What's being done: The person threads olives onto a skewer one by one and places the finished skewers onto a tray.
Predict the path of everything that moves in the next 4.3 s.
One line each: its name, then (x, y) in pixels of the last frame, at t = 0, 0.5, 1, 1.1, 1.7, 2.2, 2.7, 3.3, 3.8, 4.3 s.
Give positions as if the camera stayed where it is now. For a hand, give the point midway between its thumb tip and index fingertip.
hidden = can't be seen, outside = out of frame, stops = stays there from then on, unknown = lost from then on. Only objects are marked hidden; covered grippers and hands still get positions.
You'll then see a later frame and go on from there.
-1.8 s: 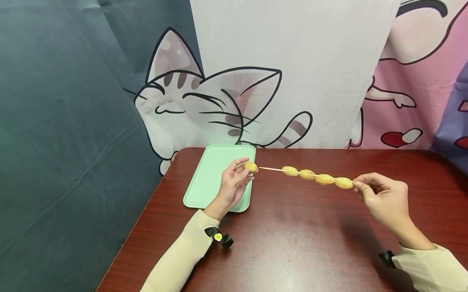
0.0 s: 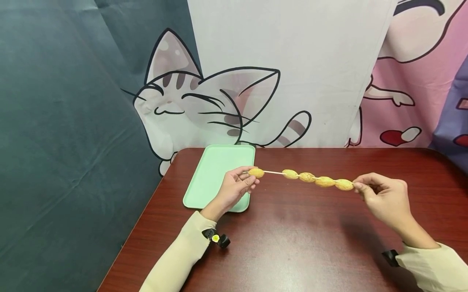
wooden skewer with yellow olives: (308, 178) (304, 178) (302, 180) (302, 180) (301, 182) (298, 181) (292, 177) (283, 169) (260, 165) (245, 166)
yellow olive: (257, 173) (256, 171) (255, 174) (257, 175) (262, 177) (265, 179) (260, 176) (256, 169) (238, 167) (226, 170)
left hand: (257, 172) (258, 170) (255, 176) (257, 178) (263, 181) (266, 182) (262, 178) (276, 196) (292, 227) (289, 219)
right hand: (358, 186) (353, 187) (351, 189) (350, 189) (349, 191) (344, 189) (339, 183) (323, 171) (292, 163) (272, 164)

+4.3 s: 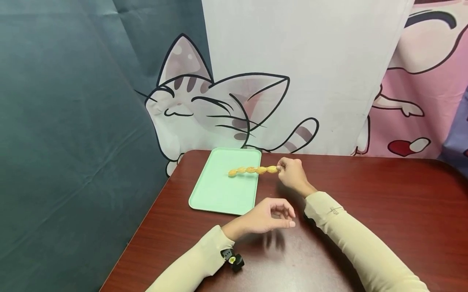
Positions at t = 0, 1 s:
wooden skewer with yellow olives: (252, 170) (239, 173)
yellow olive: (233, 173) (220, 170)
right hand: (279, 168) (268, 180)

